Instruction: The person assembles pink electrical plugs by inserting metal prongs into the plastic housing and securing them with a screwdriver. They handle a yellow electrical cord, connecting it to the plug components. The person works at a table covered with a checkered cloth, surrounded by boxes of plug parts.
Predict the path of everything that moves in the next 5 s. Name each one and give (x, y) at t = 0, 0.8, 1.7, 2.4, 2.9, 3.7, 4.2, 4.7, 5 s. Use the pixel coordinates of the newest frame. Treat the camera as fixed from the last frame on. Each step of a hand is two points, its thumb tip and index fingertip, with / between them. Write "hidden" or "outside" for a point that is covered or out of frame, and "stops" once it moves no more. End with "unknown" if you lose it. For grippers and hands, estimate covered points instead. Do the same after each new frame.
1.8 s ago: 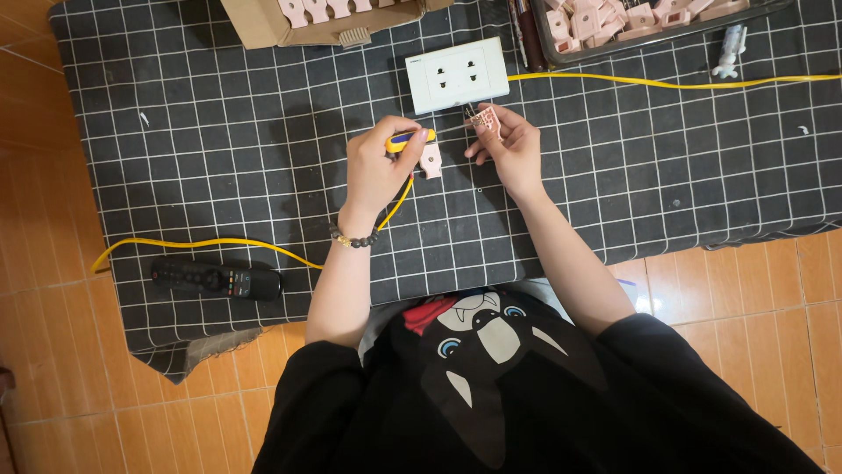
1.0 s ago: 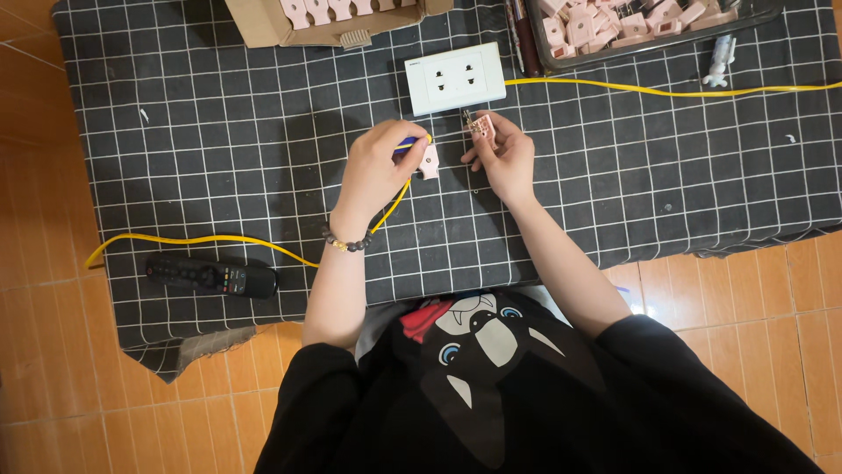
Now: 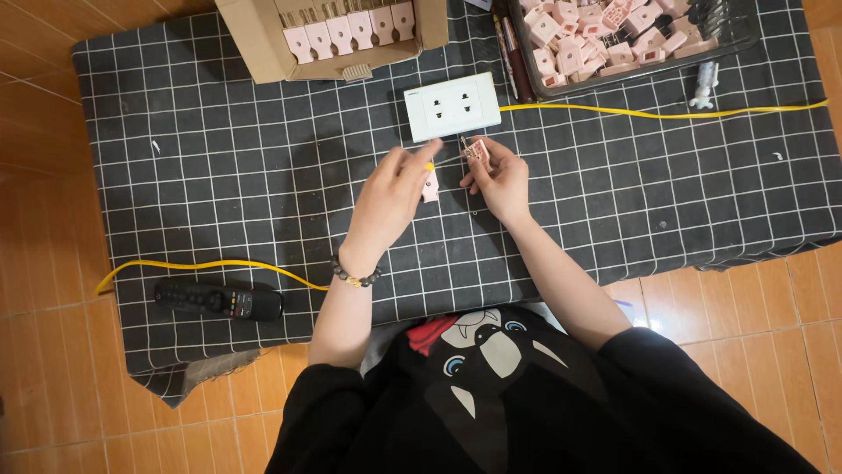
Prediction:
yellow and blue screwdriver: (429, 167) (429, 166) (437, 169) (346, 178) stops
pink plug body with prongs: (478, 153) (475, 151) (477, 153) (486, 145) (489, 148) (475, 157) (524, 134) (505, 137) (494, 141)
pink plug cover: (430, 187) (430, 187) (430, 187) (430, 187) (439, 176) (474, 155) (525, 131) (505, 136) (493, 141)
left hand: (426, 172)/(437, 140) (435, 166)/(430, 132) (437, 169)/(432, 131) (344, 186)/(337, 174) (445, 193)/(439, 163) (475, 179)/(474, 153) (472, 167)/(480, 153) (466, 172)/(472, 156) (465, 178)/(465, 170)
right hand: (471, 157)/(471, 136) (470, 157)/(471, 136) (471, 156)/(471, 137) (480, 145)/(481, 128) (506, 130)/(476, 123) (465, 157)/(452, 146) (523, 125)/(511, 119) (501, 130)/(493, 122) (488, 134)/(482, 127)

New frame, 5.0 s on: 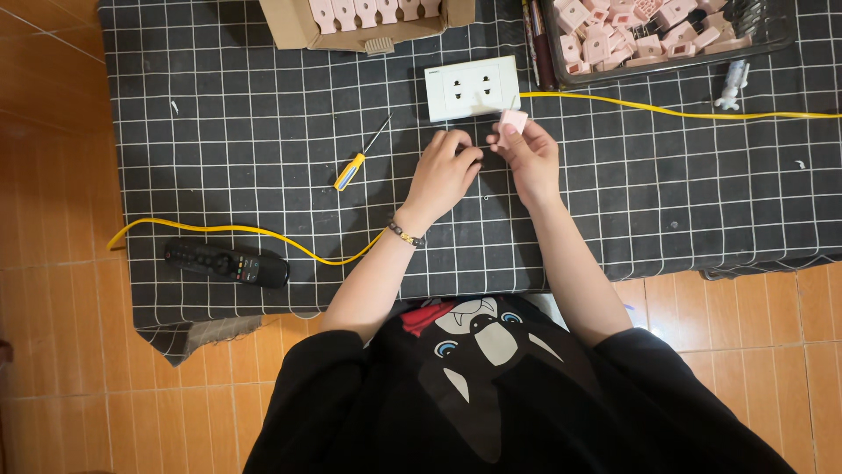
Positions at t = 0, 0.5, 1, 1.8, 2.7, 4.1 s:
pink plug body with prongs: (512, 126) (486, 147) (501, 131) (488, 139) (486, 145) (471, 167)
pink plug cover: (512, 124) (482, 144) hidden hidden hidden hidden
left hand: (479, 162)/(480, 154) (487, 160)/(496, 140) (464, 156)/(457, 142) (456, 138)/(462, 131) (457, 158)/(468, 154) (453, 148)/(461, 140)
right hand: (506, 118)/(501, 111) (496, 128)/(477, 130) (516, 118)/(494, 123) (494, 135)/(478, 133) (477, 151)/(469, 142) (465, 159)/(454, 162)

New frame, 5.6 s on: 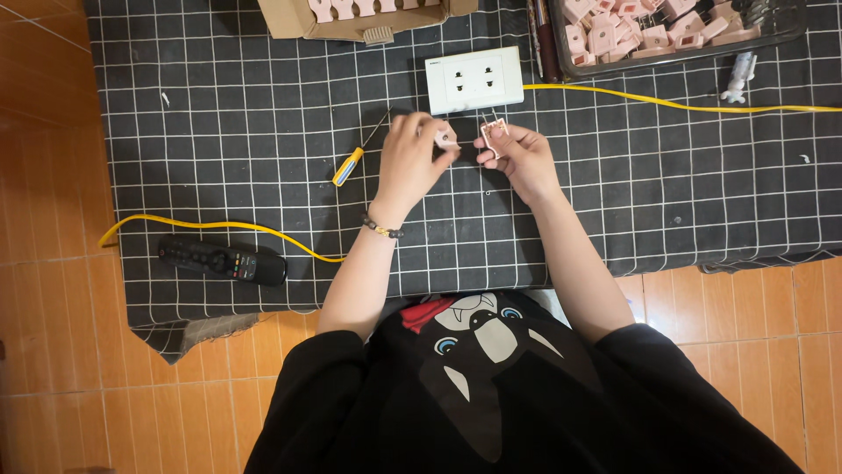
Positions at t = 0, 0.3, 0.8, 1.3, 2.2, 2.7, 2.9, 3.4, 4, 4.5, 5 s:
pink plug body with prongs: (496, 137) (496, 132) (484, 139) (482, 139) (521, 115) (517, 113) (509, 116) (484, 133) (479, 137) (483, 135) (488, 129)
pink plug cover: (445, 138) (459, 133) (480, 136) (481, 135) (521, 114) (517, 112) (509, 114) (484, 131) (479, 136) (484, 134) (488, 128)
tiny metal screw: (488, 192) (488, 192) (488, 192) (488, 192) (485, 178) (483, 170) (455, 128) (469, 140) hidden hidden hidden
left hand: (453, 152)/(444, 127) (469, 149)/(456, 130) (486, 155)/(484, 132) (486, 156)/(482, 137) (486, 193)/(484, 188) (481, 171)/(484, 166) (458, 133)/(445, 129) (469, 133)/(443, 136) (469, 128)/(450, 128) (434, 118)/(425, 117) (349, 177)/(357, 161)
right hand: (489, 122)/(477, 125) (513, 110)/(485, 120) (495, 123)/(474, 120) (488, 131)/(471, 122) (516, 110)/(509, 99) (509, 110)/(515, 93) (505, 114)/(509, 97) (480, 134)/(480, 114) (470, 139)/(470, 121) (476, 136)/(475, 130) (477, 136)/(479, 126)

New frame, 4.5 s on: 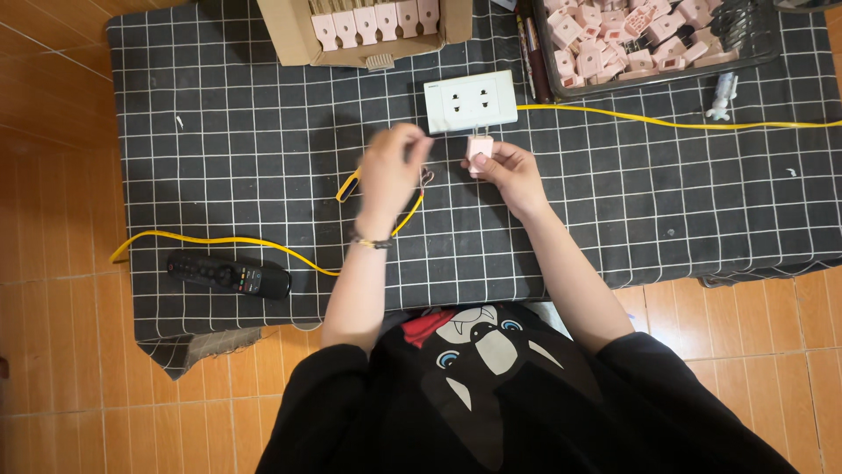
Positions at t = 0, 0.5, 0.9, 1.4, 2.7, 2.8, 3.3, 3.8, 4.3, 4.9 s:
yellow and blue screwdriver: (354, 178) (369, 180) (423, 180) (434, 187) (460, 171) (460, 171) (464, 174) hidden hidden hidden
left hand: (431, 136)/(423, 135) (351, 192)/(359, 177) (417, 183)/(412, 168) (436, 189)/(419, 190) (478, 171)/(478, 147) (479, 169)/(479, 148) (481, 173)/(486, 157) (468, 167)/(473, 148) (483, 160)/(472, 127) (491, 168)/(489, 158)

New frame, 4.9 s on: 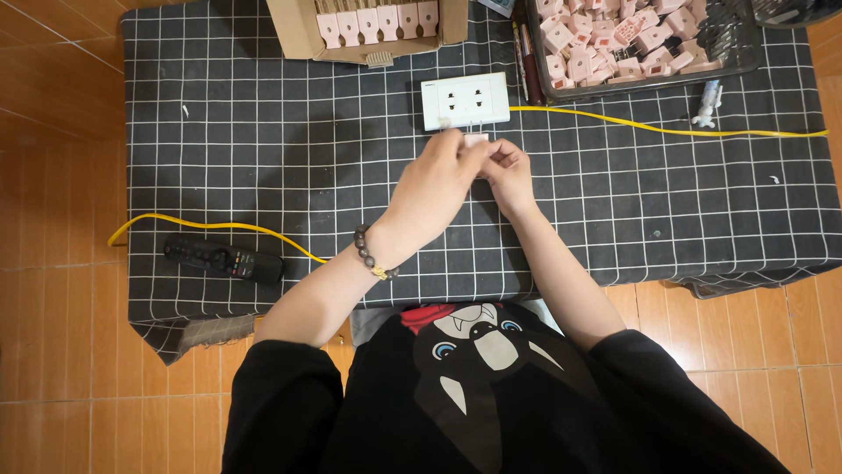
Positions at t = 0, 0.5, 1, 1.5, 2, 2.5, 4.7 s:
yellow and blue screwdriver: hidden (453, 157) (463, 159) (410, 160) (371, 162) stops
pink plug body with prongs: (476, 141) (480, 147) (476, 144) (469, 149) (474, 142) (457, 160) outside
left hand: (481, 159)/(480, 151) (468, 153)/(469, 135) (478, 163)/(483, 151) (468, 178)/(465, 178) (369, 168)/(368, 147) (455, 164)/(452, 139) unknown
right hand: (467, 150)/(476, 147) (463, 155)/(473, 152) (466, 153)/(474, 150) (464, 157)/(469, 152) (469, 149)/(470, 136) (452, 173)/(454, 145) (454, 170)/(445, 155)

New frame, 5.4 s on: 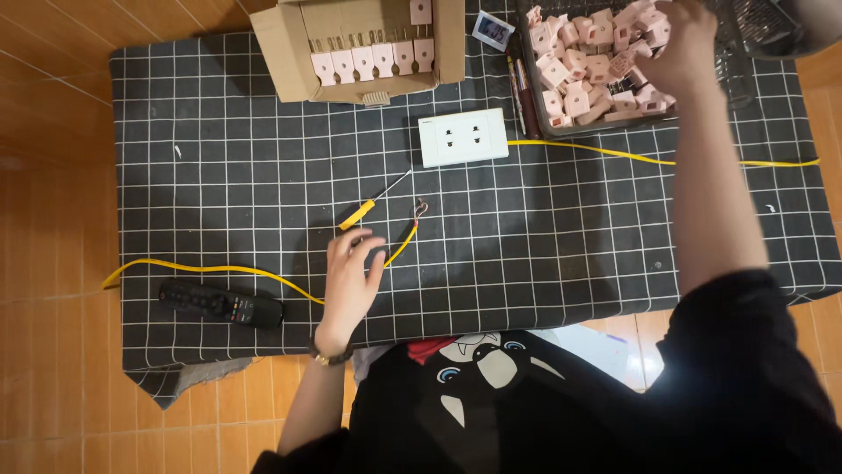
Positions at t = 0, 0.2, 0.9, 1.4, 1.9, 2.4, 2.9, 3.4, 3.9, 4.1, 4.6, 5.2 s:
yellow and blue screwdriver: (371, 203) (371, 203) (371, 203) (371, 203) (371, 203) (371, 203) (370, 206) (377, 253) (339, 219) stops
pink two-prong plug: hidden hidden hidden (550, 147) (551, 169) stops
pink two-prong plug: hidden hidden hidden (584, 170) (567, 202) (577, 203) (576, 200) (565, 184) (504, 178) (499, 178) (501, 176) (505, 173)
pink two-prong plug: hidden hidden hidden (569, 181) (544, 184) (560, 240) stops
left hand: (381, 253)/(383, 241) (370, 260)/(373, 249) (372, 258)/(376, 249) (366, 256)/(370, 247) (361, 254)/(363, 248) (360, 257)/(361, 249) (351, 225)/(357, 210) (357, 270)/(363, 248) (328, 230)/(329, 226) (358, 236)/(356, 237) (329, 204)/(321, 194) (499, 373)/(525, 320)
right hand: (616, 51)/(627, 2) (617, 93)/(639, 19) unknown

